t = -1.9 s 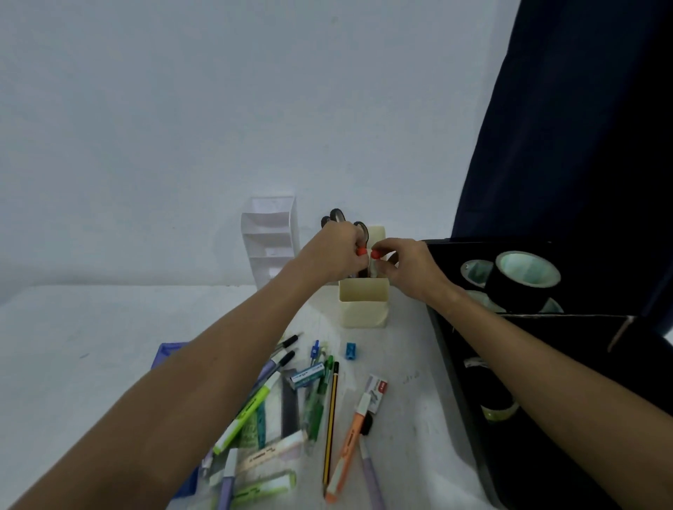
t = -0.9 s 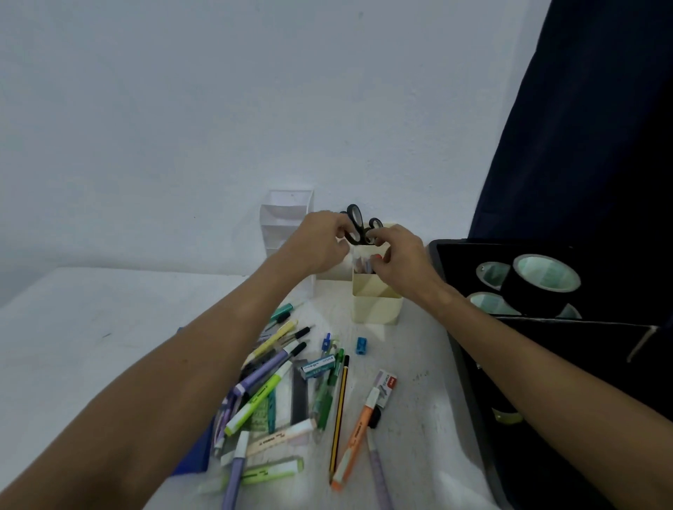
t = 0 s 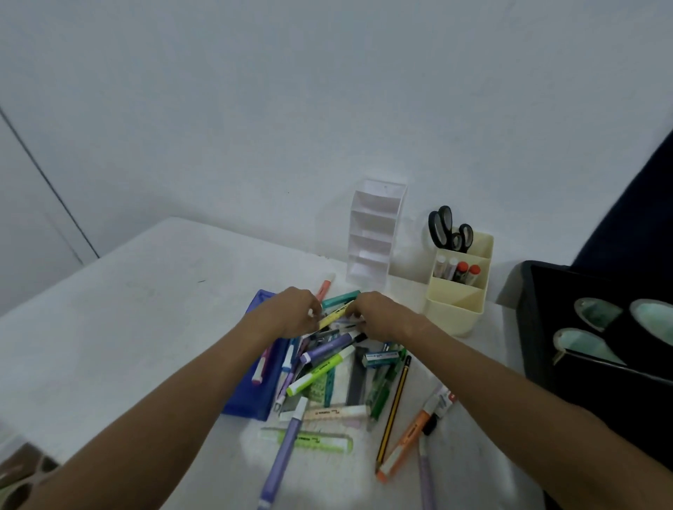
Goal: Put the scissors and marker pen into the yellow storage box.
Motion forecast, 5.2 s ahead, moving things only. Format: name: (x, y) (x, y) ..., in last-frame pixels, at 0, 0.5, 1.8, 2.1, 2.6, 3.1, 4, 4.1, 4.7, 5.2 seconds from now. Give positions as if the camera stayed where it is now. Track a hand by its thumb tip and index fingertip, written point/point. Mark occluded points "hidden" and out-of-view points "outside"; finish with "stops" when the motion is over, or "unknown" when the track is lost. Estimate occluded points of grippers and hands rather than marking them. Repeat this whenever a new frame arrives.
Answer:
thin black-capped pen: (334, 331) hidden (450, 274) (439, 282) (431, 289) stops
thin black-capped pen: hidden hidden (460, 279) (450, 290) (443, 293) stops
left hand: (319, 321)/(319, 313) (308, 335)/(299, 326) (456, 257)/(448, 261) (448, 273)/(431, 279) (436, 290)/(434, 292) (391, 262)/(396, 249) (300, 378)/(286, 383) (299, 379)/(285, 383) (296, 338)/(287, 340) (396, 198)/(400, 207)
right hand: (361, 323)/(347, 314) (356, 330)/(351, 326) (468, 276)/(462, 270) (452, 287)/(448, 282) (440, 298)/(434, 291) (406, 286)/(411, 251) (318, 361)/(314, 361) (320, 361)/(317, 361) (345, 340)/(337, 352) (439, 213)/(428, 207)

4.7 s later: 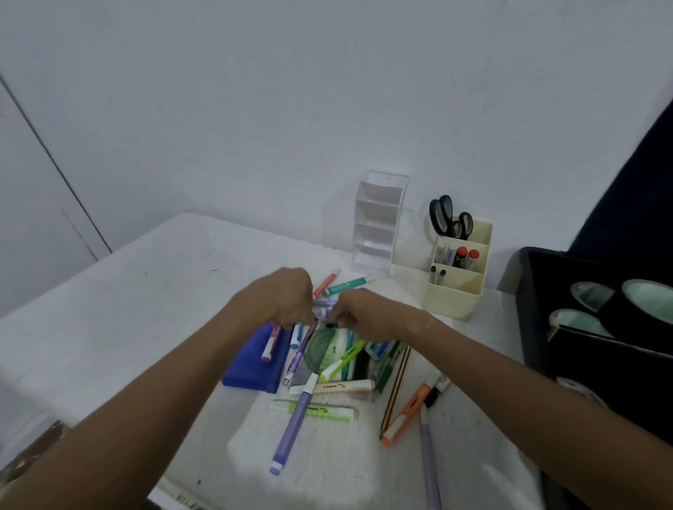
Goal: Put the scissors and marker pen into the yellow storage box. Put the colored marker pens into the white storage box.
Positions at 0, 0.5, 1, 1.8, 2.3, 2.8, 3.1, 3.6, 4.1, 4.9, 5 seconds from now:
thin black-capped pen: hidden (398, 220) (461, 265) (447, 280) (451, 281) stops
thin black-capped pen: hidden (418, 218) (476, 258) (456, 281) stops
coral highlighter: (325, 284) (325, 284) (325, 284) (325, 284) (323, 283) (322, 282) (320, 285) (308, 258) (338, 171) (354, 187) (355, 190)
teal highlighter: (347, 286) (347, 286) (347, 286) (347, 286) (339, 287) (332, 288) (331, 290) (338, 256) (367, 197) stops
left hand: (305, 316)/(297, 319) (398, 183)/(401, 191) (474, 237)/(465, 246) (447, 287)/(459, 261) (365, 268)/(371, 246) (315, 295)/(314, 281) (311, 295)/(305, 295) (300, 242)/(303, 260) (341, 165)/(345, 170) (351, 186)/(347, 199) (352, 192)/(350, 202)
right hand: (351, 320)/(344, 331) (437, 196)/(427, 190) (492, 247)/(485, 239) (466, 300)/(467, 277) (396, 274)/(392, 265) (341, 296)/(335, 281) (339, 303)/(331, 283) (344, 256)/(332, 245) (375, 172)/(377, 154) (375, 201)/(367, 193) (373, 202)/(363, 199)

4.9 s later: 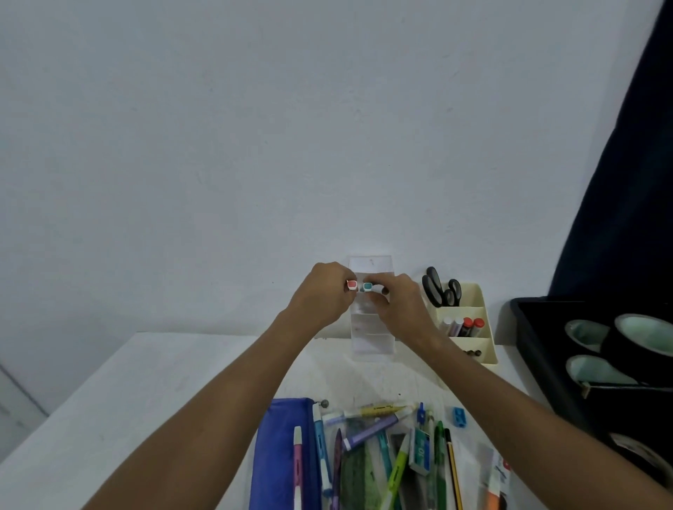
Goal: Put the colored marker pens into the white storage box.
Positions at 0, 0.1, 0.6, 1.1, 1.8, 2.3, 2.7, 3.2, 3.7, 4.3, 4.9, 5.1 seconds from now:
pink highlighter: (298, 466) (298, 466) (298, 466) (298, 466) (295, 467) (297, 433) (303, 330) (361, 276) (367, 280) (371, 288) stops
blue highlighter: (322, 449) (322, 449) (322, 449) (322, 449) (317, 440) (292, 435) (334, 328) (395, 267) (387, 284) (383, 287) stops
left hand: (348, 284)/(347, 299) (349, 289)/(348, 299) (354, 285)/(353, 287) (358, 301)/(359, 277) (300, 501)/outside (286, 454)/(275, 479) (293, 330)/(289, 328) (353, 272)/(353, 269) (367, 281)/(366, 282) (375, 289)/(371, 282) (369, 289)/(367, 278) (368, 288)/(369, 278)
right hand: (372, 292)/(362, 285) (370, 292)/(359, 291) (367, 290)/(356, 279) (365, 304)/(360, 273) (315, 471)/(327, 464) (307, 459)/(320, 452) (349, 340)/(353, 328) (401, 272)/(402, 255) (386, 287)/(377, 282) (377, 288)/(369, 273) (384, 295)/(373, 285) (384, 298)/(375, 283)

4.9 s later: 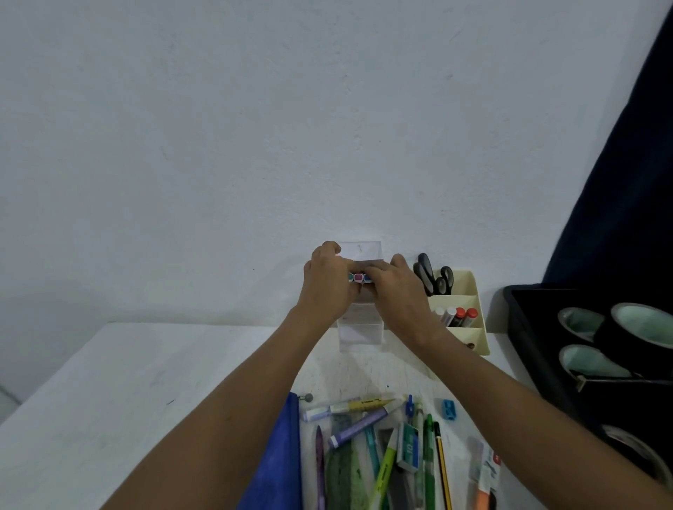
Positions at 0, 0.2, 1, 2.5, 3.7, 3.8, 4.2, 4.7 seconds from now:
pale lavender highlighter: (323, 412) (323, 412) (323, 414) (327, 293) (336, 301) (337, 301) (344, 303) (345, 306)
pale yellow highlighter: (365, 405) (365, 405) (355, 406) (369, 312) (347, 302) (348, 302) (354, 302) (356, 306)
left hand: (357, 278)/(355, 266) (356, 277)/(357, 266) (310, 409)/(313, 393) (322, 292)/(327, 277) (339, 297)/(338, 298) (340, 298)/(340, 296) (351, 298)/(348, 292) (352, 302)/(349, 289)
right hand: (373, 285)/(361, 273) (373, 287)/(364, 272) (357, 408)/(350, 395) (369, 327)/(369, 313) (347, 304)/(345, 306) (344, 307)/(345, 298) (350, 309)/(347, 292) (353, 310)/(345, 298)

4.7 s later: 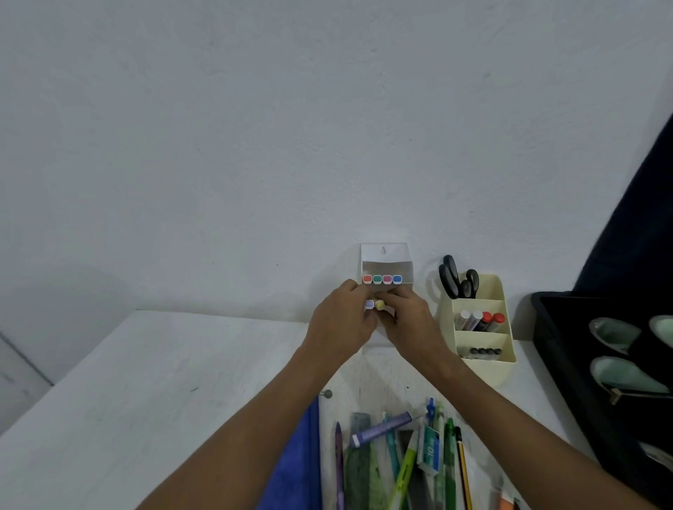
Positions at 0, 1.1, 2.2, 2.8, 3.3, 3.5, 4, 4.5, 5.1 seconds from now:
purple highlighter: outside outside outside outside outside outside (356, 338) (394, 304) (390, 307)
purple highlighter: (384, 428) (384, 428) (384, 428) (384, 428) (372, 441) (366, 412) (408, 352) (430, 293) (402, 305)
left hand: (376, 301)/(373, 288) (367, 295)/(365, 295) (370, 305)/(369, 298) (345, 463)/(343, 465) outside (352, 474)/(340, 495) (359, 342)/(360, 350) (384, 313)/(379, 309) (396, 302)/(393, 290)
right hand: (376, 309)/(369, 297) (372, 304)/(368, 293) (377, 311)/(373, 299) (392, 422)/(382, 396) (372, 443)/(367, 427) (368, 417)/(363, 408) (403, 322)/(394, 300) (423, 302)/(422, 287) (400, 309)/(391, 294)

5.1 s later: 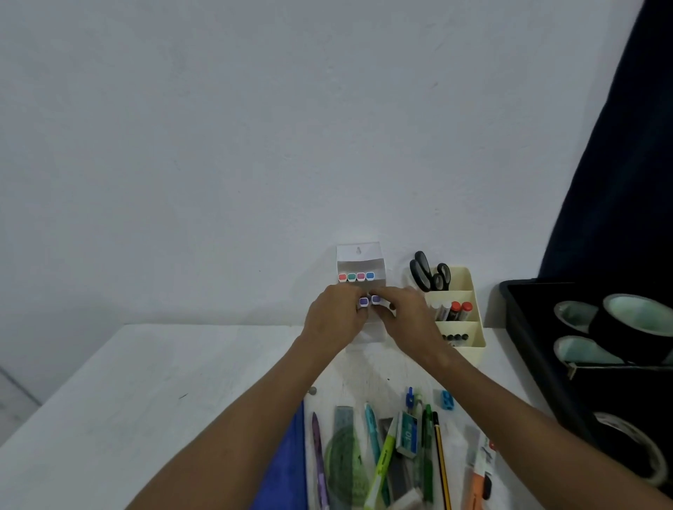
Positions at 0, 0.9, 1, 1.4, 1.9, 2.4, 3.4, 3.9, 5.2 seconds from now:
neon yellow-green highlighter: (382, 465) (382, 465) (382, 465) (382, 465) (380, 460) (375, 432) (352, 334) (342, 320) (351, 323)
pale peach highlighter: (405, 501) (405, 501) (405, 501) (405, 501) outside (380, 488) (378, 329) (382, 321) (358, 323)
left hand: (368, 297)/(367, 287) (360, 297)/(357, 296) (361, 296)/(358, 296) (368, 373)/(361, 344) (378, 474)/(366, 462) (356, 460)/(357, 465) (345, 329)/(342, 317) (346, 320)/(341, 321) (350, 317)/(345, 310)
right hand: (374, 303)/(364, 291) (376, 308)/(370, 304) (374, 308)/(369, 303) (385, 347)/(378, 326) outside/(388, 492) (401, 473)/(385, 465) (404, 336)/(400, 327) (383, 326)/(376, 313) (355, 322)/(350, 314)

